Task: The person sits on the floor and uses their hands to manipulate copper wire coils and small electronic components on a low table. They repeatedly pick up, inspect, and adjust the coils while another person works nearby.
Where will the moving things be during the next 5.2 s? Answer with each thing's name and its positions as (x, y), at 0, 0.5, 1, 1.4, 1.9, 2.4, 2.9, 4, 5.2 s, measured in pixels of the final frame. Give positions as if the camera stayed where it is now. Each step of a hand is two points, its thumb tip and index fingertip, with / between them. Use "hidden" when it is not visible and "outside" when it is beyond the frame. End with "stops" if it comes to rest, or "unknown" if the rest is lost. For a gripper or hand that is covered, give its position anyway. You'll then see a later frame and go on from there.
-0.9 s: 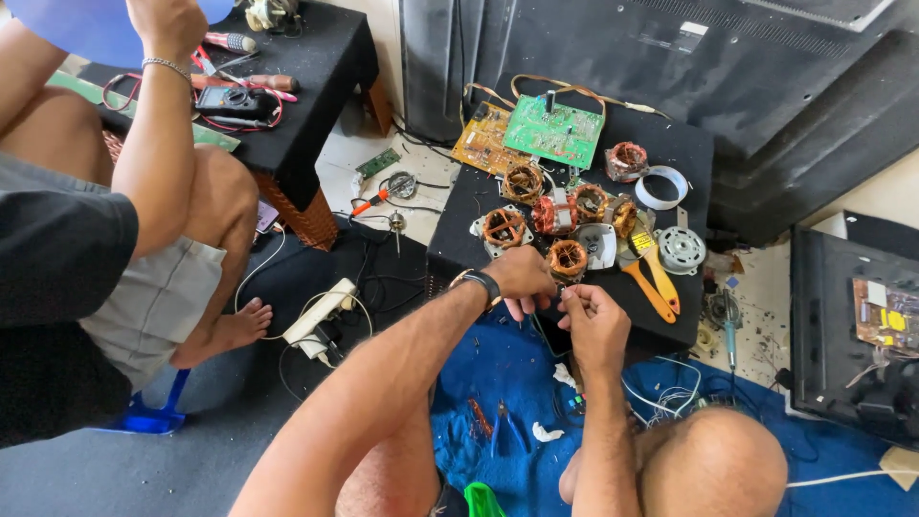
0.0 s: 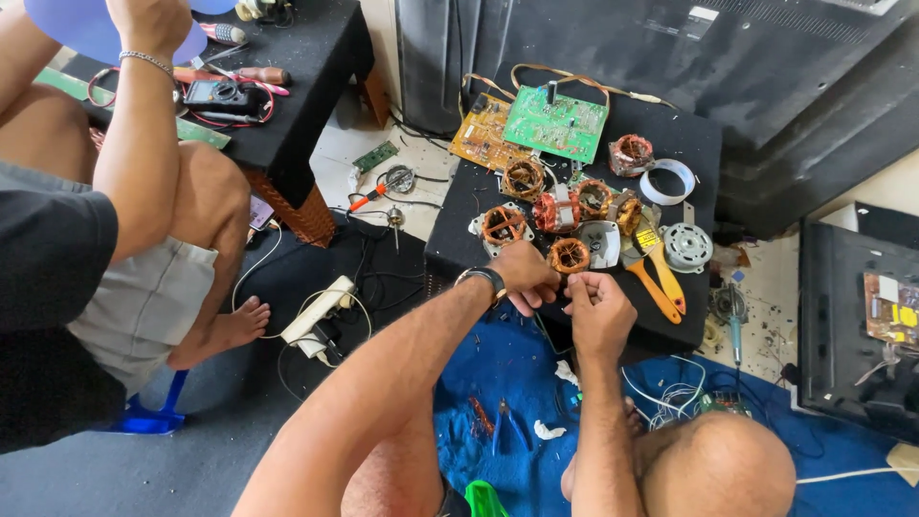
left hand: (558, 284)/(551, 289) (543, 271)/(533, 284) (558, 251)/(566, 256) (562, 259)/(560, 265) (572, 256)/(561, 263) (611, 249)/(601, 252) (585, 251)/(579, 258) (567, 270)/(569, 252) (575, 279)/(572, 256)
right hand: (574, 277)/(573, 279) (572, 282)/(577, 280) (569, 277)/(576, 273) (571, 281)/(575, 276) (563, 287)/(575, 276) (582, 276)/(586, 266) (587, 280)/(589, 266) (583, 260)/(579, 250) (621, 293)/(606, 287)

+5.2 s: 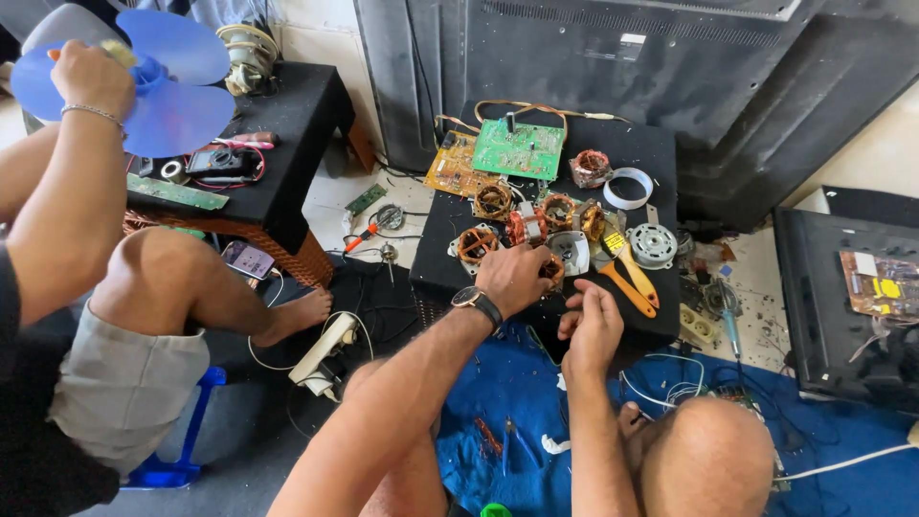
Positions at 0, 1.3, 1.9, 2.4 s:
right hand: (589, 290)/(575, 287) (552, 294)/(536, 290) (550, 307)/(540, 313) (543, 311)/(532, 305)

